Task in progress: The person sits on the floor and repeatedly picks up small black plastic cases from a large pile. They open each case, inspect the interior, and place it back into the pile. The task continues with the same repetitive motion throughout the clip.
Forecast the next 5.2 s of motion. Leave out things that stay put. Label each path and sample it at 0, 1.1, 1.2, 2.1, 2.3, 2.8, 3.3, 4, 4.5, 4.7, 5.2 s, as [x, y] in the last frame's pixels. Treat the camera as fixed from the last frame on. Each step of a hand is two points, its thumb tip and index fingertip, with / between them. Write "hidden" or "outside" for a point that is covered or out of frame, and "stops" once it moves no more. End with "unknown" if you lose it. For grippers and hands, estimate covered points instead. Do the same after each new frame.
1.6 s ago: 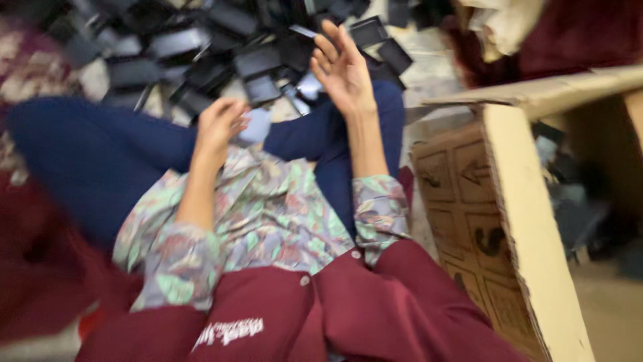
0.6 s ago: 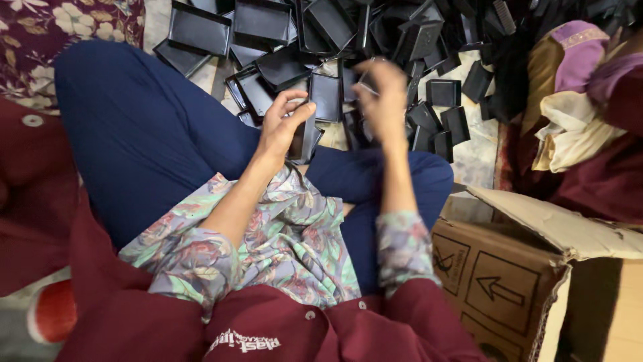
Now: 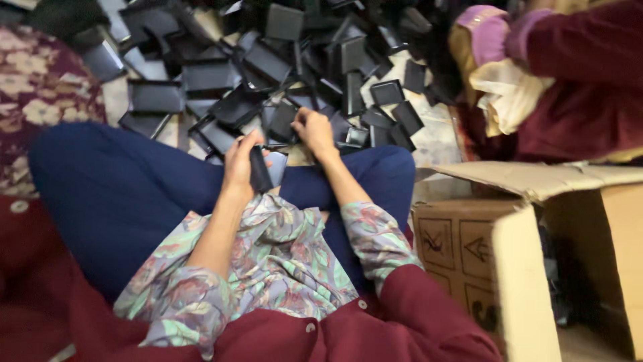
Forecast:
black ribbed plastic case half: [260, 169] [258, 155] [259, 155] [259, 154] [255, 155] [245, 148] [284, 123] hidden hidden hidden hidden
black plastic case lid: [284, 121] [271, 129] [270, 134] [265, 145] [263, 144] [251, 144] [283, 120] hidden hidden hidden hidden
black ribbed plastic case half: [353, 94] [353, 94] [353, 94] [353, 94] [353, 94] [353, 94] [353, 94] [354, 79] [263, 123] [258, 121] [252, 137]
black plastic case lid: hidden hidden hidden [302, 106] [302, 106] [302, 106] [302, 106] [302, 106] [287, 116] [285, 116] [276, 121]
left hand: [253, 133]/[257, 140] [255, 132]/[248, 121] [256, 133]/[250, 121] [252, 130]/[256, 120] [245, 128]/[251, 116] [209, 125]/[226, 122] [247, 127]/[257, 125] [265, 136]/[273, 142] [251, 122]/[264, 119] [258, 127]/[260, 116] [223, 120]/[244, 111]
right hand: [292, 121]/[295, 115] [275, 140]/[273, 130] [264, 145]/[268, 126] [266, 147]/[264, 120] [269, 148]/[268, 122] [251, 176]/[256, 135] [306, 126]/[309, 113] [341, 93]/[365, 59] [280, 121]/[285, 101] [278, 129]/[280, 103] [272, 132]/[272, 101]

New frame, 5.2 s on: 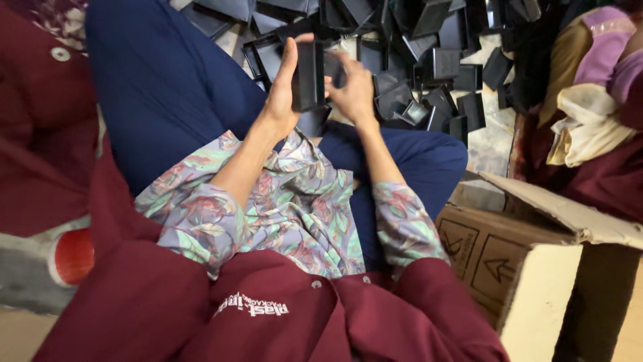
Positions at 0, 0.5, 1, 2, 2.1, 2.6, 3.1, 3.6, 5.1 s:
black ribbed plastic case half: [308, 75] [302, 82] [298, 88] hidden hidden hidden hidden hidden hidden
black plastic case lid: [335, 68] [308, 80] [303, 86] hidden hidden hidden hidden hidden hidden
black plastic case: hidden [445, 64] [445, 64] [445, 64] [445, 64] [398, 68] [318, 87] [304, 82] hidden
left hand: [287, 46]/[310, 44] [282, 49]/[300, 57] [272, 52]/[291, 58] [321, 74]/[329, 85] [324, 80]/[331, 94] [323, 75]/[331, 80] [302, 53]/[319, 49] [298, 53]/[308, 50] [313, 61]/[319, 62]
right hand: [326, 79]/[338, 45] [301, 98]/[311, 68] [295, 114]/[308, 71] [473, 60]/[491, 33] [445, 35]/[472, 16] [424, 51]/[421, 50] [333, 83]/[327, 85] [310, 101]/[314, 67] [533, 82]/[559, 41]

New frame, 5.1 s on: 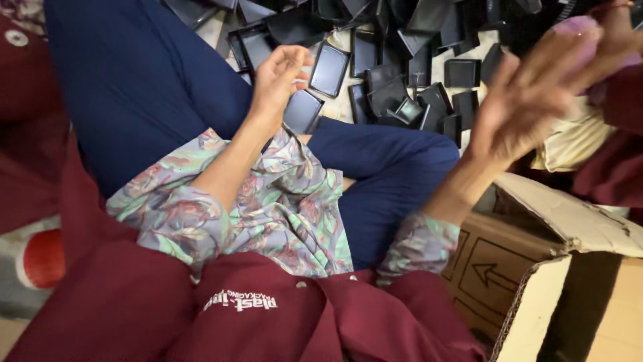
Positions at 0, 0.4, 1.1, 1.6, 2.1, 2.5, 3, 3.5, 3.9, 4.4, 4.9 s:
black plastic case lid: [430, 14] [432, 2] [478, 40] [452, 33] [409, 74] [396, 64] [368, 56] [365, 57] [352, 62] [369, 42] [367, 56]
black ribbed plastic case half: hidden hidden hidden hidden [424, 41] [370, 41] [358, 55] [358, 56] [347, 61] [372, 38] [369, 54]
left hand: [301, 53]/[307, 54] [310, 68]/[314, 73] [425, 52]/[449, 8] [422, 56]/[433, 21] [420, 62]/[446, 12] [385, 27]/[386, 9] [351, 16]/[362, 26] [352, 20]/[363, 35] [344, 18]/[359, 34] [340, 16]/[354, 10] [355, 51]/[360, 26]
right hand: [530, 85]/[559, 42] [418, 35]/outside [496, 37]/[491, 36] [476, 38]/[469, 36] [389, 85]/[412, 65] [419, 59]/[434, 42] [348, 67]/[384, 36] [356, 68]/[380, 42] [347, 65]/[366, 40] [362, 70]/[382, 50] [361, 82]/[372, 72]

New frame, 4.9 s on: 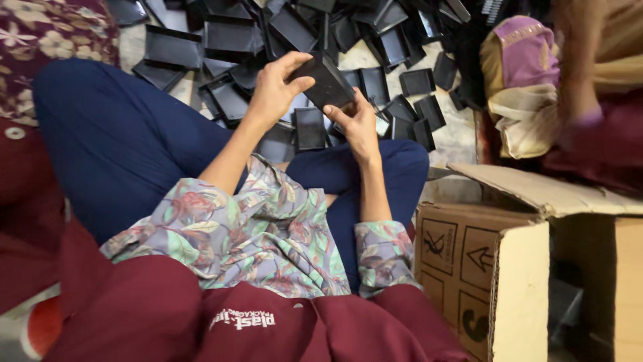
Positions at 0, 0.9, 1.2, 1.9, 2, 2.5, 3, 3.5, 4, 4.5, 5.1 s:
black ribbed plastic case half: [417, 82] [405, 86] [299, 99] [297, 103] [296, 102] [296, 98] [294, 97] [293, 98] [295, 93] [320, 70] hidden
black plastic case lid: hidden hidden hidden [335, 81] [310, 89] [306, 94] [299, 93] [298, 93] [299, 89] [320, 75] hidden
left hand: [312, 80]/[311, 59] [293, 85]/[296, 87] [293, 79]/[298, 72] [300, 73]/[308, 81] [300, 74]/[307, 81] [279, 62]/[304, 72] [275, 62]/[301, 70] [273, 64]/[300, 71] [276, 65]/[300, 73] [293, 62]/[297, 54] [276, 60]/[289, 66]
right hand: [324, 106]/[333, 95] [396, 79]/[400, 76] [341, 89]/[340, 88] [339, 79]/[346, 72] [310, 94]/[322, 88] [306, 86]/[316, 79] [294, 85]/[305, 78] [294, 86]/[306, 84] [295, 87]/[303, 81] [332, 78]/[341, 63] [419, 76]/[430, 49]

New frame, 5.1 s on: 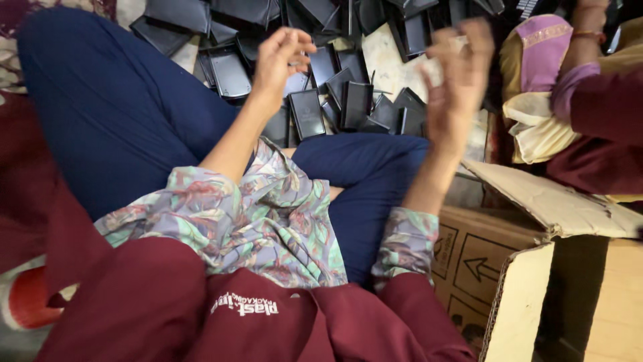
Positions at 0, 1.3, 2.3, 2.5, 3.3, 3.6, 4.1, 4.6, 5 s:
black ribbed plastic case half: hidden [384, 47] [313, 34] [321, 35] [316, 70] [295, 74] [317, 73] [294, 53] [342, 57]
black plastic case lid: hidden hidden [366, 77] [369, 58] [325, 71] [301, 77] [321, 70] [298, 52] [341, 63]
left hand: [293, 33]/[306, 40] [324, 74]/[323, 77] [299, 24]/[316, 25] [312, 34]/[322, 28] [298, 30]/[300, 39] [281, 24]/[292, 28] [308, 34]/[321, 39] [272, 20]/[292, 19] [318, 35]/[319, 36]
right hand: [447, 73]/[462, 43] [390, 40]/[400, 36] [368, 75]/[360, 66] [371, 69]/[379, 56] [338, 72]/[348, 71] [288, 89]/[308, 65] [318, 63]/[327, 53] [296, 93]/[311, 56] [354, 73]/[368, 60]

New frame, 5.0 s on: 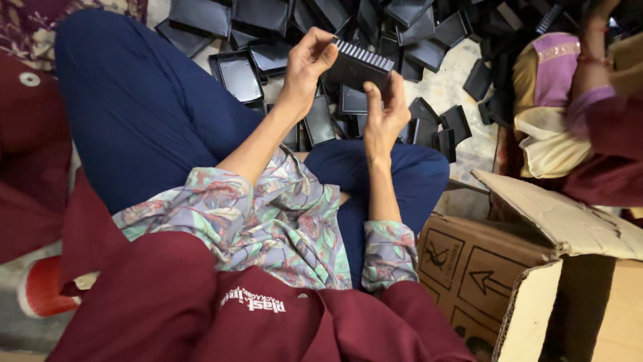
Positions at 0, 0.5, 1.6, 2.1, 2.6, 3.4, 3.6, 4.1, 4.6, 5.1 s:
black ribbed plastic case: hidden [388, 59] [389, 56] [404, 60] [340, 78] [329, 56] [360, 60] hidden hidden hidden
black plastic lid with logo: [355, 100] [355, 100] [355, 100] [355, 100] [355, 100] [355, 100] [355, 100] [355, 100] [351, 83] [375, 70]
left hand: [337, 44]/[337, 45] [322, 39]/[317, 64] [338, 64]/[336, 74] [333, 60]/[333, 68] [330, 40]/[347, 45] [305, 23]/[325, 29] [335, 44]/[341, 38] [317, 34]/[321, 42] [317, 42]/[319, 50] [328, 60]/[332, 58]
right hand: [369, 83]/[383, 71] [518, 116]/[537, 77] [379, 44]/[411, 33] [387, 65]/[420, 42] [345, 70]/[347, 56] [335, 85]/[353, 59] [367, 75]/[385, 57] [484, 93]/[497, 68] [330, 98]/[352, 55] [366, 76]/[381, 42]

